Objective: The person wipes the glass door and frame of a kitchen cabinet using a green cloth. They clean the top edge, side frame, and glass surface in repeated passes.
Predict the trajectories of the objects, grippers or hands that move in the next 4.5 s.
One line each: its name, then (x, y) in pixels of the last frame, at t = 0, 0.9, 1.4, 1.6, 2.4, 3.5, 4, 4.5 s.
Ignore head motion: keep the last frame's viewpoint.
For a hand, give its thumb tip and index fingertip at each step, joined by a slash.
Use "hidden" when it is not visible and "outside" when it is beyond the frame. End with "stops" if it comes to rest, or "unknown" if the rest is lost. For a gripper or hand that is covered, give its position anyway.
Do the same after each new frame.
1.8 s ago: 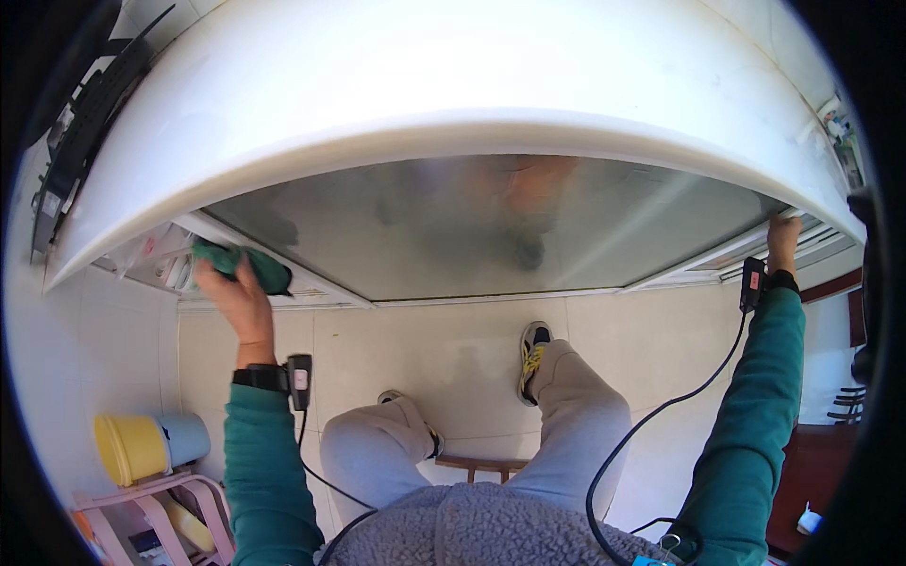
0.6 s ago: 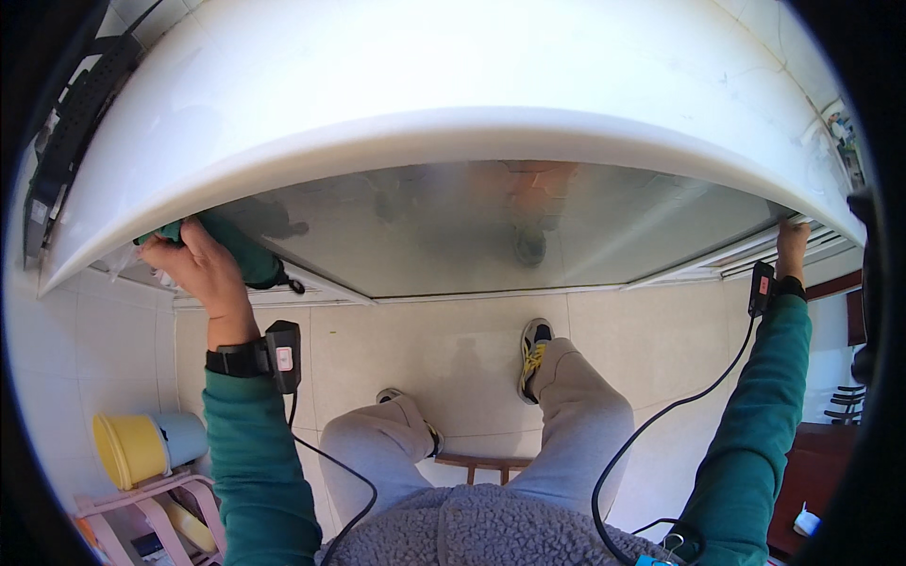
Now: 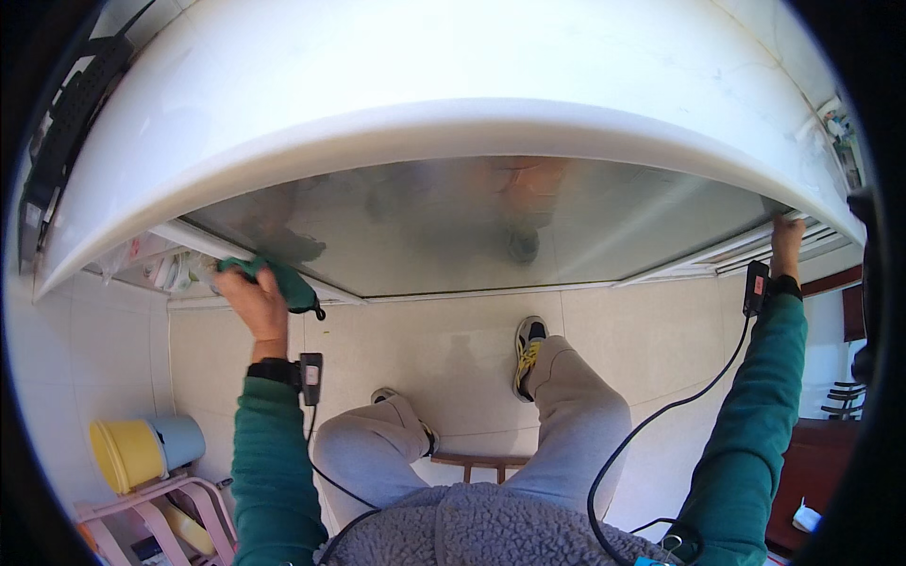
green cleaning cloth: (279, 280) (255, 272) (277, 280) (238, 262) (327, 293) (243, 266) (293, 283) (326, 294)
left hand: (259, 265)/(244, 265) (223, 249)/(203, 249) (254, 260)/(235, 261) (180, 227)/(160, 221) (311, 283)/(295, 277) (154, 226)/(146, 218) (225, 243)/(196, 235) (306, 288)/(295, 280)

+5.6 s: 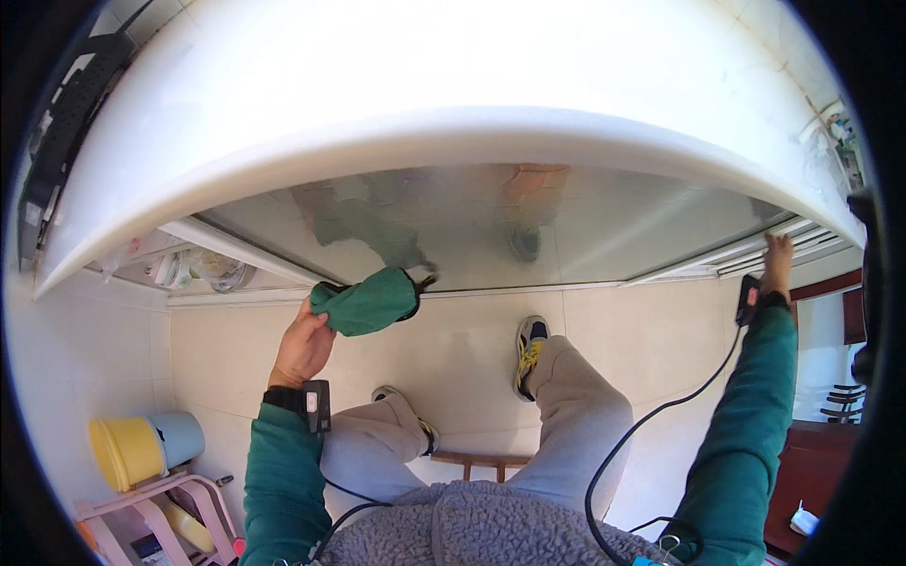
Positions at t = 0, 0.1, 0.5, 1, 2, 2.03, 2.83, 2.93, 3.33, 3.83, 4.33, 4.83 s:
green cleaning cloth: (368, 301) (368, 303) (367, 353) (380, 434) (324, 456) (325, 456) (410, 444) (417, 441) (425, 436) (427, 431) (427, 427) (427, 421)
left hand: (323, 315)/(333, 288) (313, 322)/(324, 288) (308, 347)/(325, 309) (331, 410)/(348, 391) (278, 445)/(283, 425) (279, 445)/(284, 426) (352, 431)/(365, 411) (360, 428)/(374, 407) (369, 422)/(379, 405) (372, 416)/(383, 398) (369, 412)/(381, 394) (371, 406)/(381, 391)
right hand: (765, 246)/(768, 239) (734, 284)/(737, 264) (615, 332)/(608, 313) (400, 432)/(395, 418) (339, 444)/(337, 437) (341, 443)/(339, 436) (449, 424)/(444, 417) (456, 422)/(454, 418) (461, 417)/(460, 413) (461, 414)/(458, 409) (458, 409)/(454, 405) (458, 404)/(455, 402)

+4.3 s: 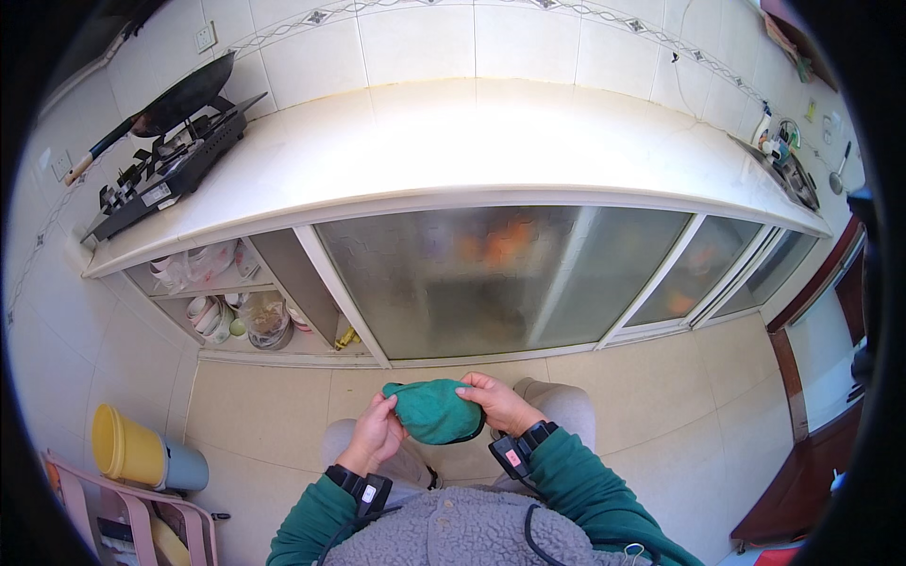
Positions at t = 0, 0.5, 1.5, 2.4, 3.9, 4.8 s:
green cleaning cloth: (435, 409) (435, 408) (437, 412) (428, 430) (312, 277) (329, 286)
left hand: (392, 396)/(402, 387) (393, 397)/(401, 390) (400, 408)/(401, 404) (424, 421)/(429, 419) (315, 286)/(303, 278) (336, 289)/(328, 285)
right hand: (457, 388)/(455, 389) (457, 386)/(455, 388) (449, 394)/(447, 396) (439, 422)/(438, 412) (500, 177)/(499, 160) (500, 178)/(500, 160)

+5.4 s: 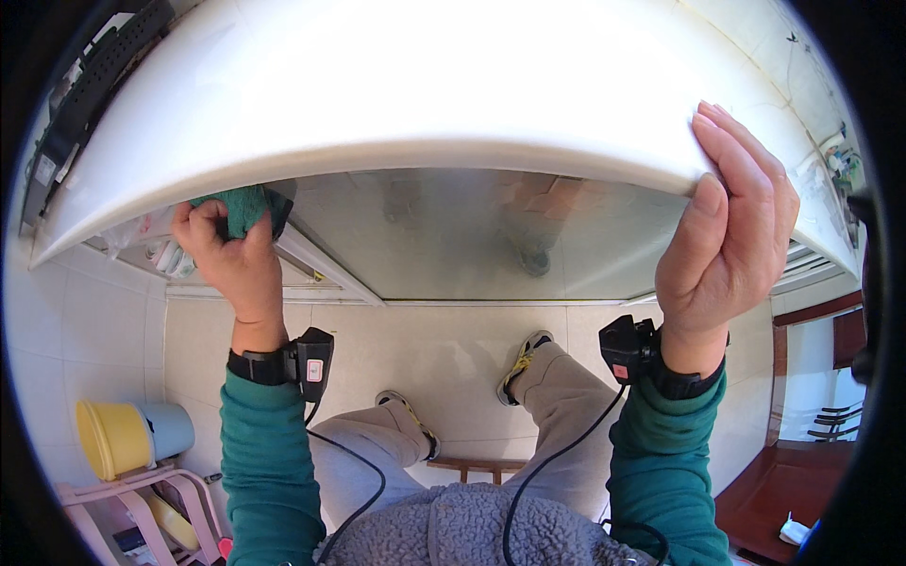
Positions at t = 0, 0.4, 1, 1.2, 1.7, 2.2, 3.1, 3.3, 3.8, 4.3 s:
green cleaning cloth: (245, 209) (263, 222) (317, 264) (330, 276) (348, 327) (365, 340) (392, 353) (416, 352) (430, 359) (447, 372)
frosted glass sliding cabinet door: (507, 239) (507, 239) (507, 239) (507, 239) (507, 239) (507, 239) (507, 239) (507, 239) (502, 238) (561, 241)
left hand: (256, 210)/(230, 211) (279, 220)/(255, 226) (322, 267)/(305, 267) (331, 283)/(318, 279) (322, 332)/(329, 307) (329, 327)/(340, 310) (368, 334)/(379, 326) (324, 303)/(317, 291) (303, 236)/(293, 238) (378, 232)/(364, 223)

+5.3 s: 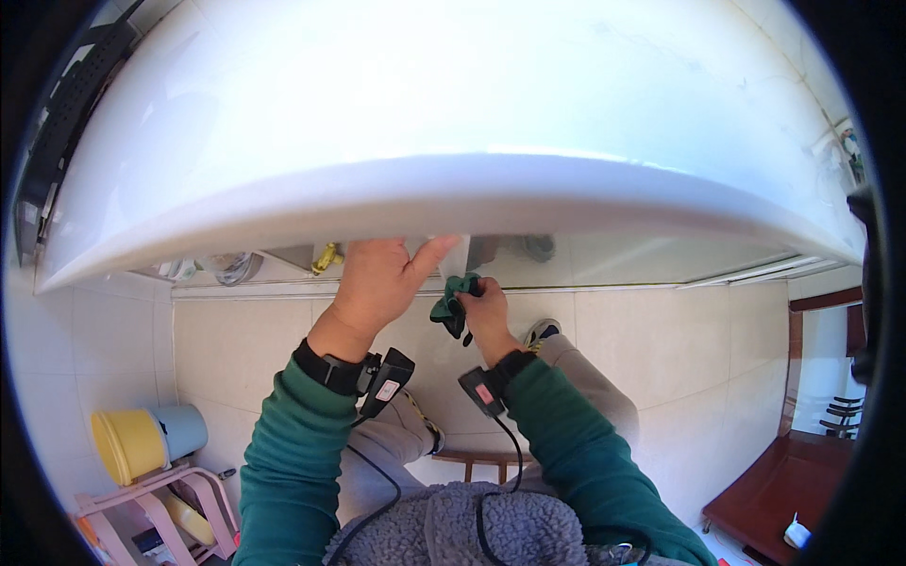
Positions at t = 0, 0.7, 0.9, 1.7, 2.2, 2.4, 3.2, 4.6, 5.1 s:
green cleaning cloth: (454, 304) (453, 305) (455, 304) (446, 295) (450, 270) (457, 242) (460, 180) (469, 189) (465, 212)
frosted glass sliding cabinet door: (616, 258) (607, 254) (609, 252) (625, 249) (674, 300) stops
left hand: (453, 238)/(438, 217) (458, 238)/(441, 215) (453, 240)/(434, 216) (454, 234)/(433, 205) (393, 278)/(379, 240) (345, 358)/(333, 329) (364, 410)/(349, 393) stops
right hand: (456, 293)/(470, 285) (462, 288)/(465, 282) (463, 286)/(468, 281) (459, 275)/(452, 272) (469, 235)/(463, 216) (469, 237)/(485, 176) (474, 245)/(465, 181) (493, 237)/(483, 156) (485, 241)/(479, 166)

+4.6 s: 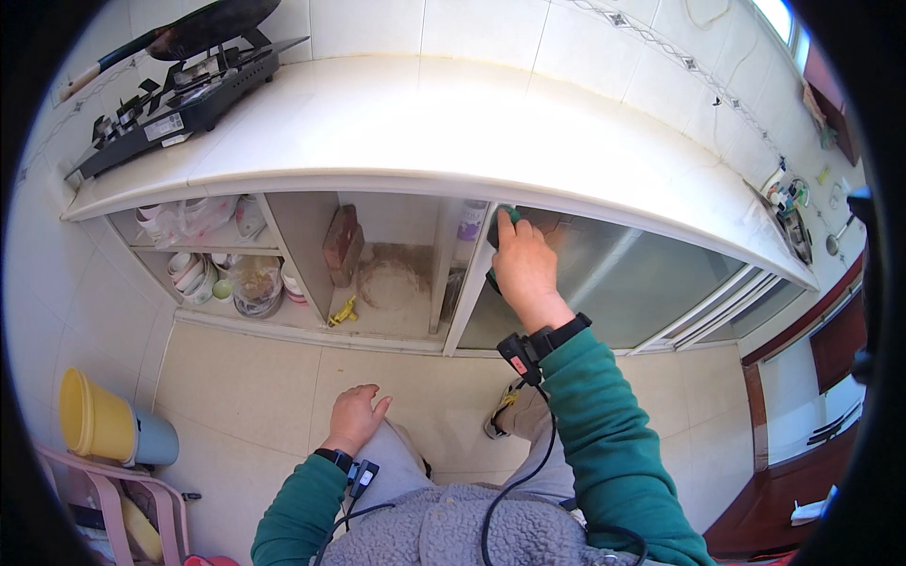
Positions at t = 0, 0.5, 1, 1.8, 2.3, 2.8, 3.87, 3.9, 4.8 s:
green cleaning cloth: (500, 228) (496, 240) (497, 232) (489, 235) (496, 223) (521, 227) (496, 221) (497, 222) (474, 293)
right hand: (509, 252)/(508, 213) (505, 255)/(505, 218) (507, 251)/(502, 215) (501, 252)/(495, 223) (506, 249)/(500, 221) (523, 252)/(525, 215) (502, 252)/(495, 224) (504, 249)/(498, 220) (479, 303)/(475, 291)

